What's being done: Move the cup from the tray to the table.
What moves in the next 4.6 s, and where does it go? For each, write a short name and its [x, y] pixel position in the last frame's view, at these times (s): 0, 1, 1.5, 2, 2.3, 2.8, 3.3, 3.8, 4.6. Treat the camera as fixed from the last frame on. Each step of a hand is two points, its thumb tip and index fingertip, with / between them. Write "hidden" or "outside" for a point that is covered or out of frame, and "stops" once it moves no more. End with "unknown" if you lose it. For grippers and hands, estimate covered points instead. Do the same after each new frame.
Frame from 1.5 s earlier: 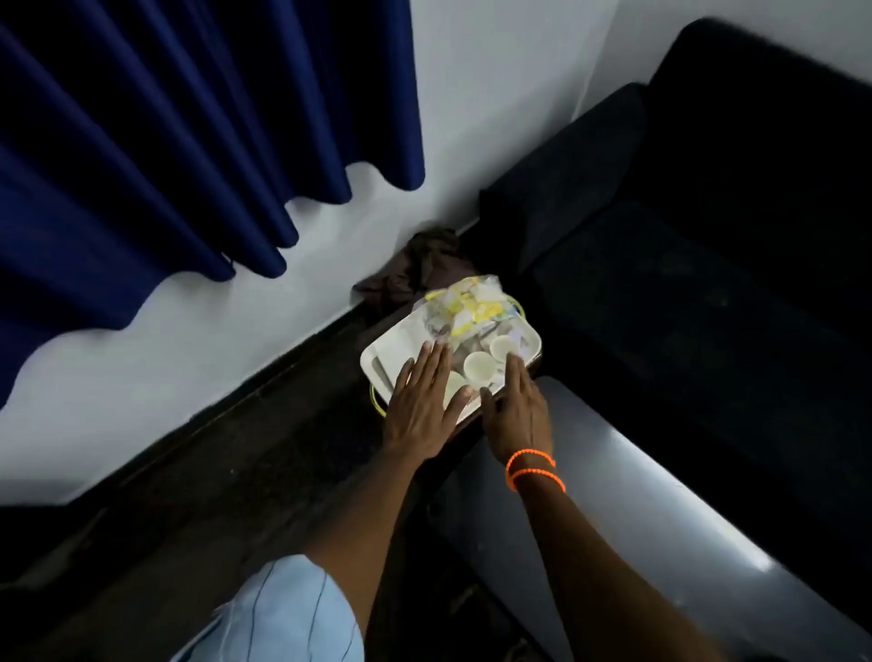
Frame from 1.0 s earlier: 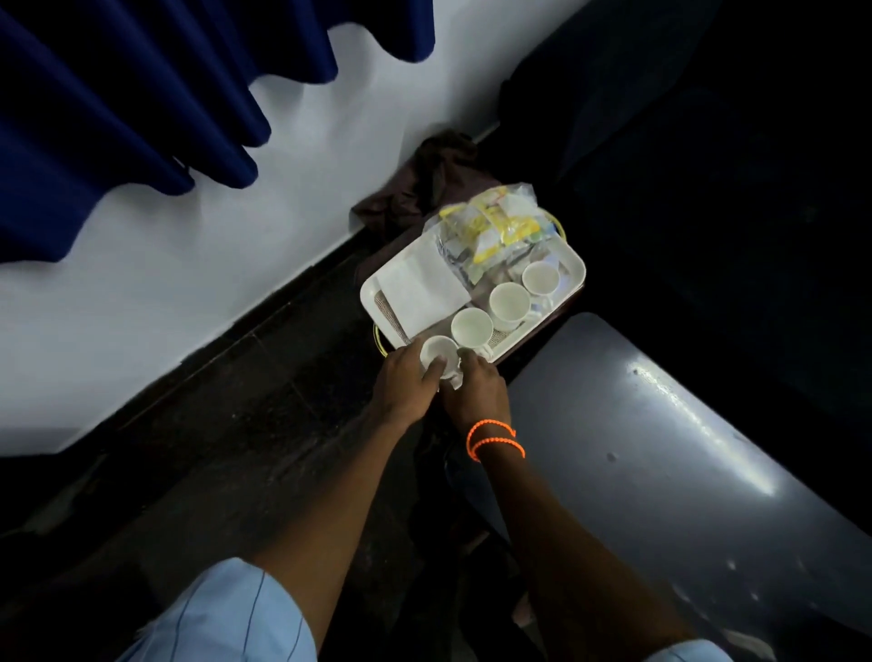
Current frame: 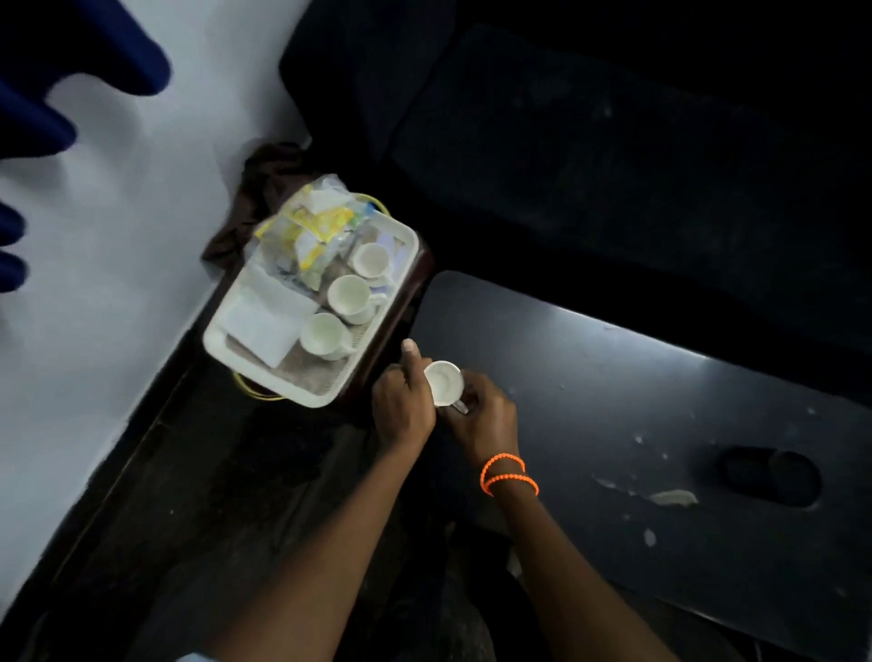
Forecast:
small white patterned cup: [443, 384] [599, 470] [591, 467] stops
pale cream mug: [326, 336] [326, 336] [326, 336] [324, 335] [325, 334] [418, 348] [549, 403] [567, 424] [568, 422]
left hand: [407, 340]/[432, 359] [586, 422]/[587, 448] [404, 361]/[415, 366] [285, 305]/[309, 315] [282, 297]/[315, 316] [387, 313]/[408, 329] [524, 392]/[515, 386] [552, 403]/[553, 419] [334, 288]/[333, 296]
right hand: [436, 406]/[451, 381] [586, 500]/[605, 475] [457, 414]/[475, 376] [338, 355]/[344, 326] [341, 355]/[343, 325] [428, 369]/[434, 340] [551, 424]/[565, 393] [562, 450]/[577, 419] [383, 329]/[395, 301]

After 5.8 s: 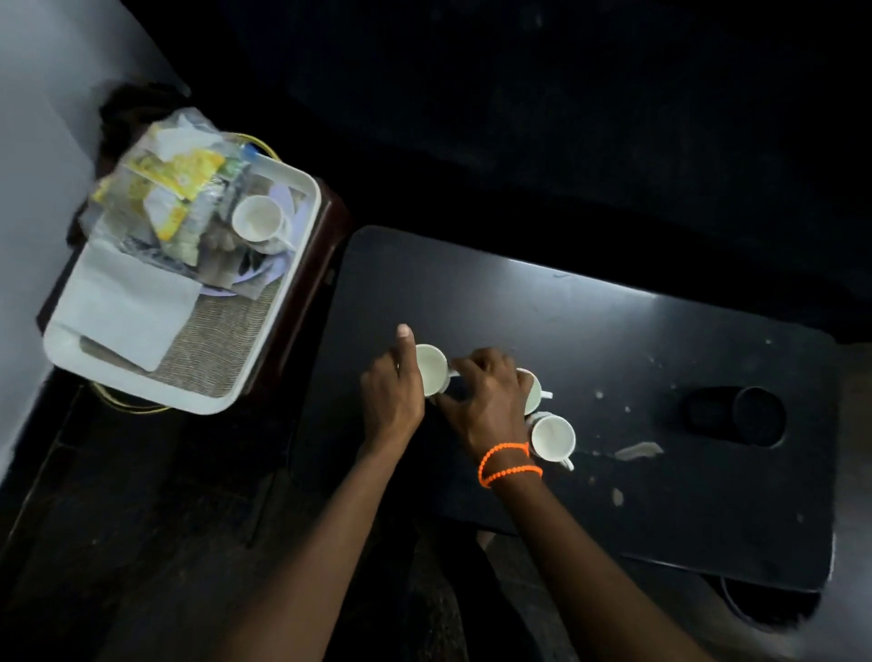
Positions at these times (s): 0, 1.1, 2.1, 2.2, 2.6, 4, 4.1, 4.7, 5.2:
small white patterned cup: [552, 437] [552, 437] [552, 437] [552, 437] [552, 437] [560, 435] [565, 435] [585, 495] [594, 507]
pale cream mug: [428, 370] [469, 409] stops
small white patterned cup: [260, 221] [260, 221] [307, 210] [359, 226] [548, 335] [577, 389] stops
left hand: [399, 331]/[404, 347] [344, 280]/[377, 312] [224, 150]/[292, 194] [291, 168]/[345, 211] [546, 294]/[530, 330] [540, 455]/[541, 420] [545, 451]/[550, 415] [559, 505]/[584, 472] [557, 516]/[565, 483]
right hand: [438, 398]/[451, 370] [459, 424]/[474, 410] [314, 242]/[330, 203] [362, 259]/[378, 221] [537, 359]/[561, 332] [561, 451]/[579, 433] [565, 451]/[581, 428] [593, 528]/[600, 491] [603, 535]/[615, 502]

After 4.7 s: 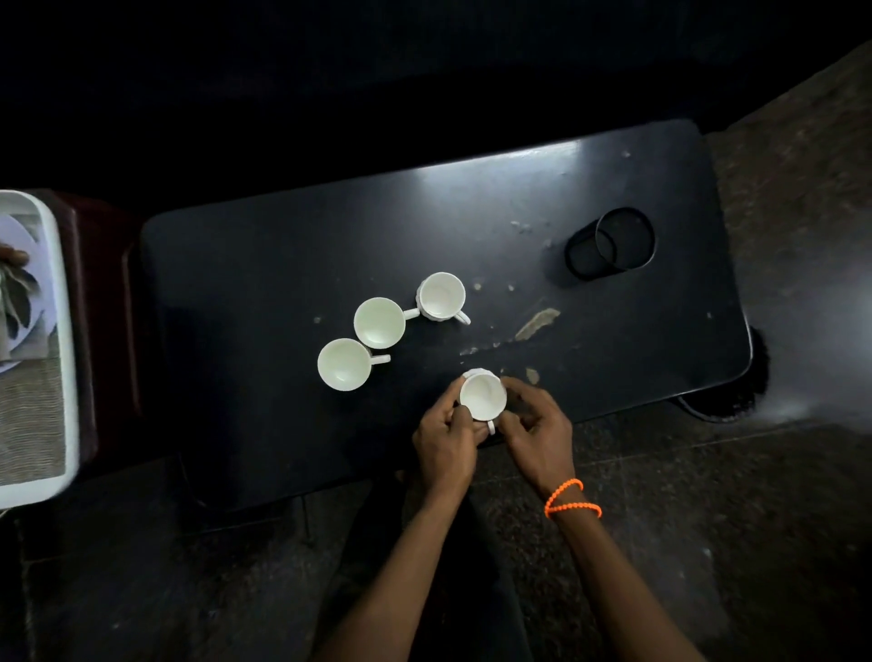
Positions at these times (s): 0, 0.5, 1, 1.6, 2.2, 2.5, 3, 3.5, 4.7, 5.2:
pale cream mug: [379, 322] [379, 322] [379, 322] [379, 322] [379, 322] [379, 322] [374, 319] [345, 332] stops
pale cream mug: [343, 364] [343, 364] [343, 364] [342, 389] [362, 440] stops
small white patterned cup: [441, 296] [441, 296] [441, 296] [441, 296] [441, 296] [441, 296] [441, 296] [441, 296] [460, 299] [459, 298]
left hand: [462, 416]/[476, 374] [468, 426]/[469, 391] [322, 382]/[318, 371] [304, 374]/[330, 363] [330, 413]/[362, 408] [326, 393]/[349, 395] [336, 259]/[379, 291] [282, 289]/[345, 312] [421, 245]/[453, 305] [411, 260]/[439, 307]
right hand: [506, 421]/[499, 384] [516, 424]/[514, 388] [372, 392]/[370, 352] [362, 411]/[361, 364] [389, 463]/[388, 417] [393, 437]/[401, 396] [381, 341]/[383, 316] [358, 330]/[340, 305] [477, 268]/[451, 279] [478, 274]/[465, 275]

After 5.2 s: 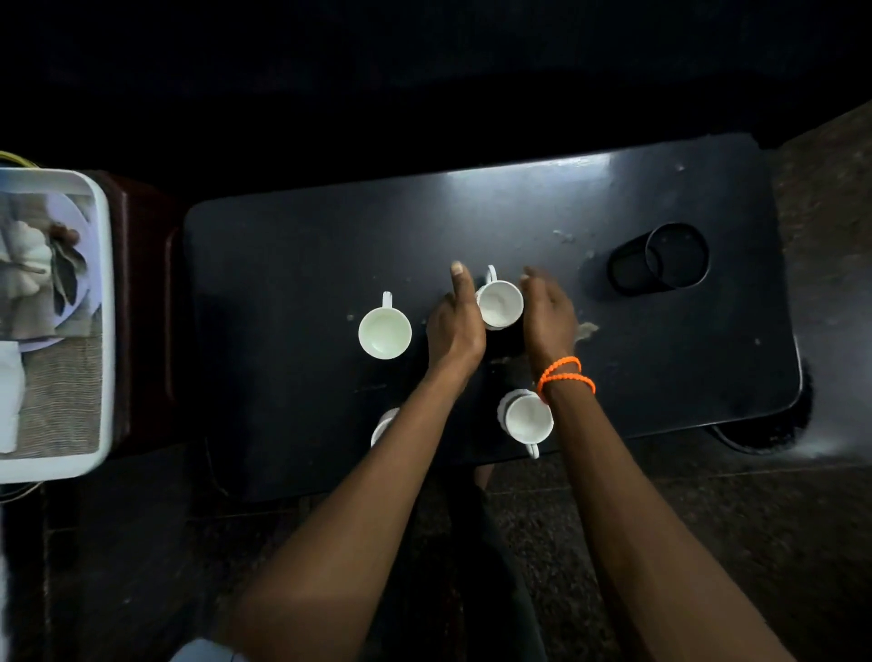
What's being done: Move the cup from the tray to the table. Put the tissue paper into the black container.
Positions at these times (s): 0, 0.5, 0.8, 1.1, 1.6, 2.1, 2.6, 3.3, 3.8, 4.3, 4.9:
pale cream mug: [386, 429] [402, 433] [403, 434] [397, 441] stops
small white patterned cup: [499, 304] [499, 303] [499, 303] [499, 303] [497, 306] [495, 328] stops
white tissue paper: [11, 394] [11, 394] [11, 394] [11, 394] [11, 394] [11, 394] [11, 394] [32, 369] [39, 341] [212, 269] [578, 220]
left hand: [456, 262]/[477, 312] [445, 444]/[398, 405] [431, 455]/[403, 411] [424, 398]/[360, 373] [416, 350]/[378, 313] [423, 342]/[370, 307] [251, 319]/[171, 307] outside outside [127, 285]/[128, 284] [570, 226]/[565, 235]
right hand: [522, 281]/[508, 281] [494, 430]/[525, 393] [495, 434]/[518, 394] [484, 394]/[528, 364] [478, 315]/[505, 295] [465, 340]/[506, 309] [282, 287]/[304, 247] outside/[17, 324] outside [169, 257]/[174, 250] [625, 240]/[626, 203]

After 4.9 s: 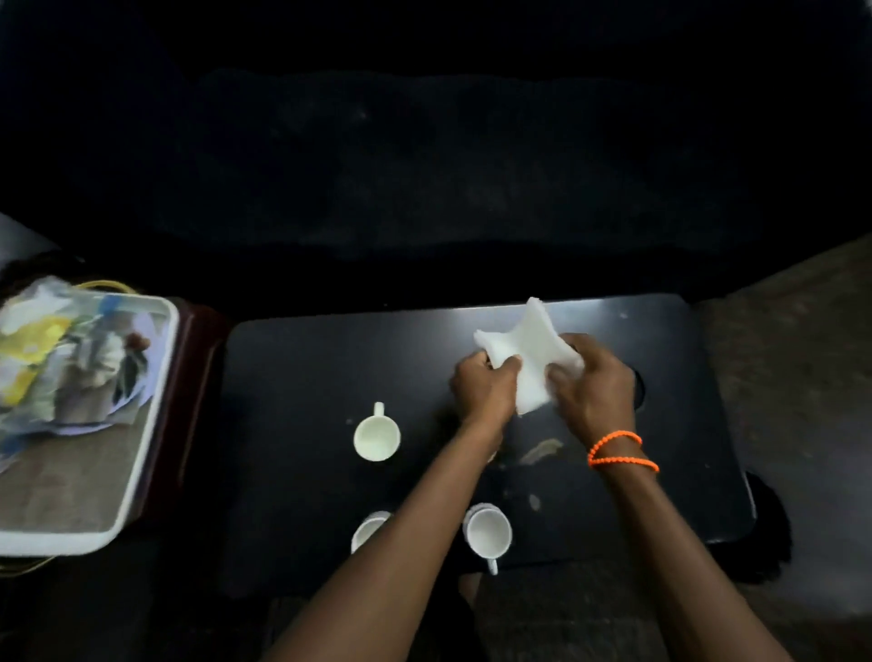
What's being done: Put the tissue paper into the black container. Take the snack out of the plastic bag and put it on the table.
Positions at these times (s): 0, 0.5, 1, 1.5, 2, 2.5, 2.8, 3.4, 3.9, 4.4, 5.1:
white tissue paper: [530, 354] [637, 397] [613, 379] [619, 393] [587, 465] [589, 469] [575, 465] stops
black cylindrical container: [635, 388] [635, 388] [635, 388] [610, 409] [577, 480] [579, 480] [547, 465] stops
clear plastic zip bag: [52, 352] [52, 352] [52, 352] [52, 352] [52, 352] [52, 352] [52, 352] [52, 352] [52, 351] [55, 354] [196, 332]
left hand: [515, 361]/[513, 367] [609, 399]/[612, 398] [561, 378]/[559, 366] [587, 367]/[589, 380] [550, 429]/[569, 440] [541, 438]/[562, 445] [479, 416]/[498, 429] [90, 370]/[139, 366] outside outside [104, 390]/[121, 400]
right hand: [554, 374]/[553, 348] [667, 410]/[653, 385] [632, 352]/[643, 370] [681, 371]/[627, 383] [652, 450]/[586, 454] [670, 449]/[603, 452] [583, 369]/[563, 384] [89, 365]/[136, 342] [2, 330]/[74, 326] [47, 355]/[63, 342] [168, 296]/[162, 309]

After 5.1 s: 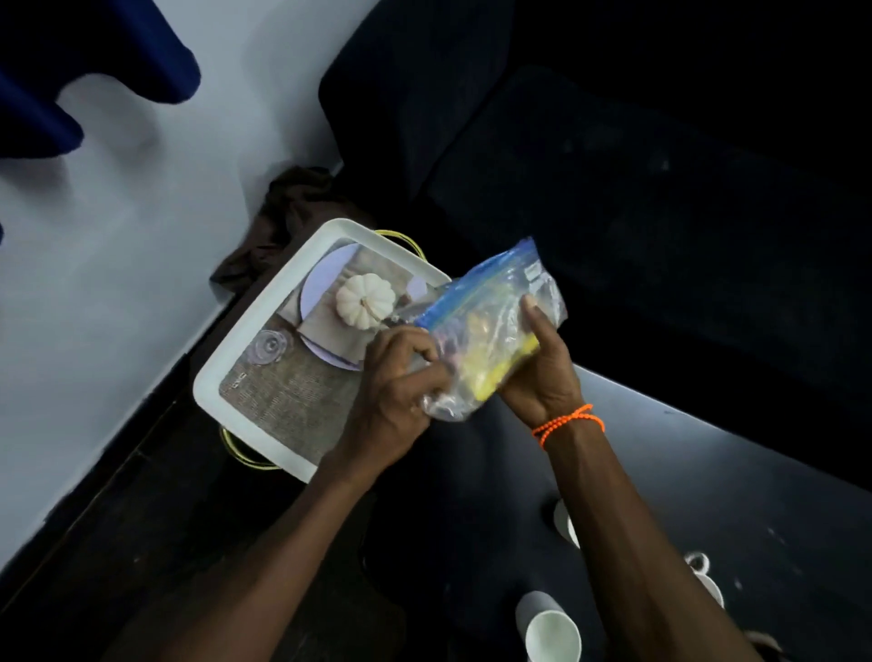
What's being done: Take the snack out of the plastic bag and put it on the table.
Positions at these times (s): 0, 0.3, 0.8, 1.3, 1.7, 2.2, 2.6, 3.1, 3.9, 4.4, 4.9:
clear plastic zip bag: [484, 332] [528, 409] [527, 427] [533, 435] [549, 442] [526, 402] [521, 413] [536, 419] [537, 428] [531, 416] [550, 419]
green snack packet: hidden hidden hidden [528, 392] [529, 384] [515, 391] [699, 378] [602, 417] stops
brown and yellow snack packet: hidden hidden hidden [513, 434] [509, 429] [504, 423] [500, 418] [508, 421] [485, 395] [649, 402] [648, 431]
left hand: [437, 369]/[442, 384] [495, 401]/[490, 374] [523, 456]/[539, 442] [482, 383]/[488, 369] [487, 403]/[498, 388] [470, 372]/[476, 357] [454, 365]/[463, 350] [492, 369]/[493, 360] [482, 377]/[492, 378] [488, 357]/[497, 368] [520, 365]/[522, 377]
right hand: [518, 303]/[484, 303] [548, 387]/[544, 376] [520, 403]/[548, 392] [605, 432]/[634, 394] [510, 390]/[522, 396] [512, 399]/[517, 387] [694, 401]/[700, 383] [648, 397]/[659, 395] [483, 390]/[494, 394] [675, 411]/[674, 411] [684, 383]/[682, 391]

